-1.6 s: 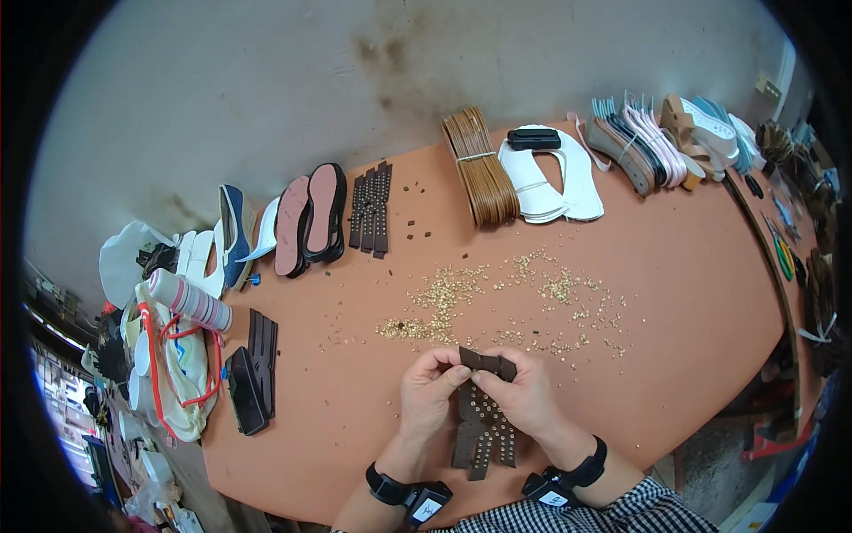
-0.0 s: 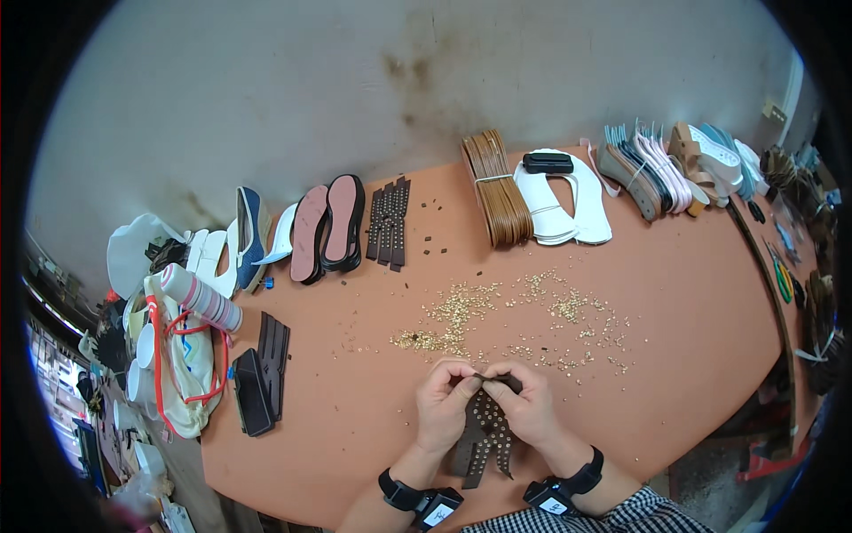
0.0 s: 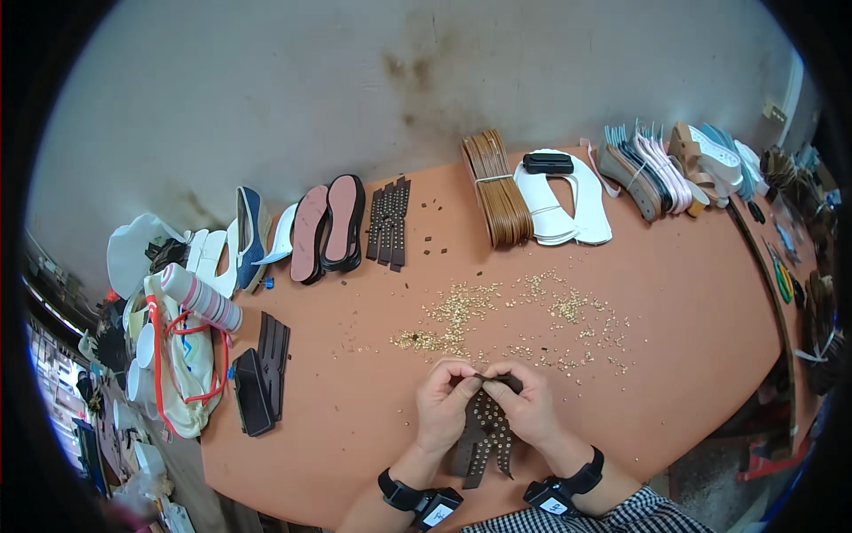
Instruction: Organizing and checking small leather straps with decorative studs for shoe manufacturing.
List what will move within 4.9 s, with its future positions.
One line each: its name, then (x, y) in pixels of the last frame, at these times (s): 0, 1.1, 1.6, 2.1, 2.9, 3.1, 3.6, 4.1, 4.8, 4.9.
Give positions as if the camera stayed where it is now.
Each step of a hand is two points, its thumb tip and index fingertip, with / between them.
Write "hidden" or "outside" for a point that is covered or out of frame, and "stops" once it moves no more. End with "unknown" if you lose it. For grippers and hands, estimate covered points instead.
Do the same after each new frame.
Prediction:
dark brown studded leather strap: (486, 422) (491, 417) (492, 419) (488, 422) (485, 425) (485, 427) (500, 420) (500, 409) stops
left hand: (478, 380)/(474, 374) (479, 379)/(475, 376) (477, 381)/(472, 377) (474, 385)/(457, 373) (474, 384)/(453, 375) (473, 387)/(450, 377) (420, 350)/(416, 340) (420, 342)/(414, 338) stops
right hand: (488, 384)/(484, 375) (495, 373)/(489, 365) (490, 376)/(482, 371) (488, 382)/(483, 374) (483, 385)/(477, 379) (483, 390)/(479, 384) (493, 371)/(499, 366) (509, 367)/(501, 359) stops

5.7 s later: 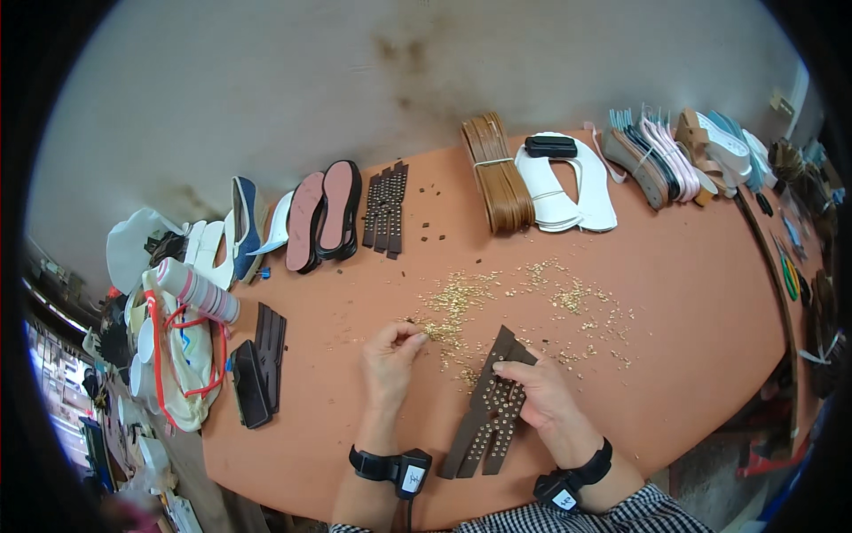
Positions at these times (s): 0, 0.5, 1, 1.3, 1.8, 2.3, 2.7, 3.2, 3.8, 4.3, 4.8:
left hand: (422, 335)/(419, 335) (421, 336)/(422, 333) (430, 337)/(429, 332) (426, 337)/(422, 334) (465, 369)/(457, 363) (483, 382)/(471, 373) (483, 384)/(473, 373) (482, 380)/(472, 370) (478, 385)/(468, 375) (478, 382)/(470, 373) (474, 387)/(464, 379)
right hand: (498, 363)/(496, 352) (501, 360)/(502, 349) (497, 365)/(496, 354) (497, 365)/(495, 346) (493, 369)/(492, 350) (492, 373)/(488, 356) (492, 375)/(485, 363) (492, 375)/(485, 366) (487, 380)/(481, 370) stops

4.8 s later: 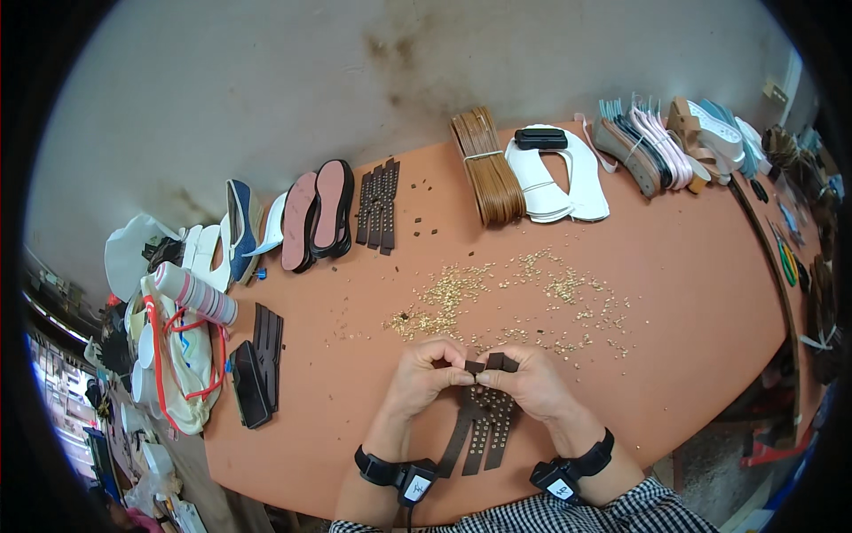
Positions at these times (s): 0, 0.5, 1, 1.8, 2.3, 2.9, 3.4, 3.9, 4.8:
dark brown studded leather strap: (485, 409) (478, 408) (481, 398) (485, 389) (488, 390) (484, 395) (480, 394) stops
left hand: (469, 379)/(459, 371) (459, 367)/(457, 361) (418, 333)/(412, 326) (438, 342)/(431, 340) (482, 368)/(473, 364) (479, 367)/(469, 361) (476, 365)/(469, 358) (476, 368)/(467, 364) (463, 356)/(461, 361)
right hand: (480, 376)/(474, 367) (474, 372)/(470, 356) (487, 353)/(491, 344) (494, 351)/(494, 341) (494, 354)/(492, 343) (491, 360)/(488, 345) (488, 361)/(482, 350) (488, 361)/(480, 353) (488, 355)/(478, 346)

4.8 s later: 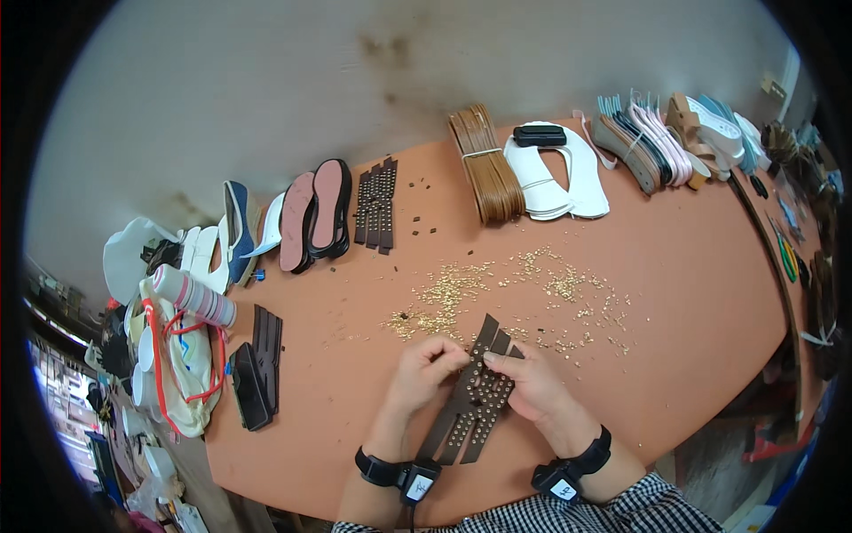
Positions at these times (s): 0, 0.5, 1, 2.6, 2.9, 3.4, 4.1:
left hand: (463, 355)/(461, 361) (429, 337)/(422, 331) (428, 330)/(421, 330) (419, 337)/(416, 338) (456, 353)/(450, 354) (475, 364)/(467, 360) (477, 362)/(470, 357)
right hand: (488, 354)/(478, 346) (487, 353)/(491, 345) (501, 348)/(506, 348) (481, 354)/(478, 340) (488, 355)/(484, 345) stops

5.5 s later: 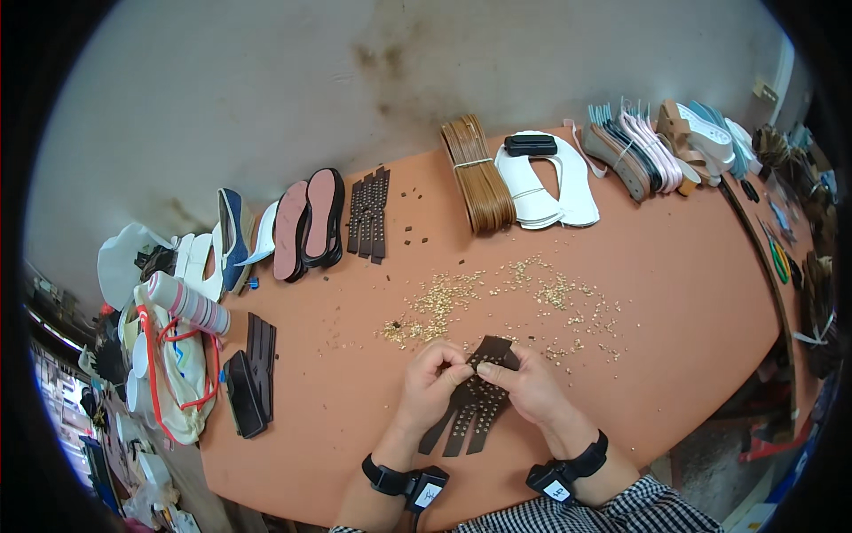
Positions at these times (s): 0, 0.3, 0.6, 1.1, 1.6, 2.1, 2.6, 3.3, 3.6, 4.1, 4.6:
dark brown studded leather strap: (477, 396) (476, 392) (480, 389) (483, 389) (481, 382) (489, 381) (488, 383) (479, 391) stops
left hand: (469, 368)/(460, 370) (469, 367)/(463, 367) (470, 358)/(463, 361) (392, 349)/(392, 343) (409, 347)/(404, 344) (472, 372)/(463, 370) (471, 370)/(464, 369) (469, 363)/(465, 354) (467, 366)/(465, 364) stops
right hand: (480, 367)/(475, 361) (484, 363)/(477, 354) (484, 360)/(478, 350) (487, 356)/(488, 344) (492, 353)/(490, 338) (488, 359)/(492, 342) (485, 363)/(484, 351) stops

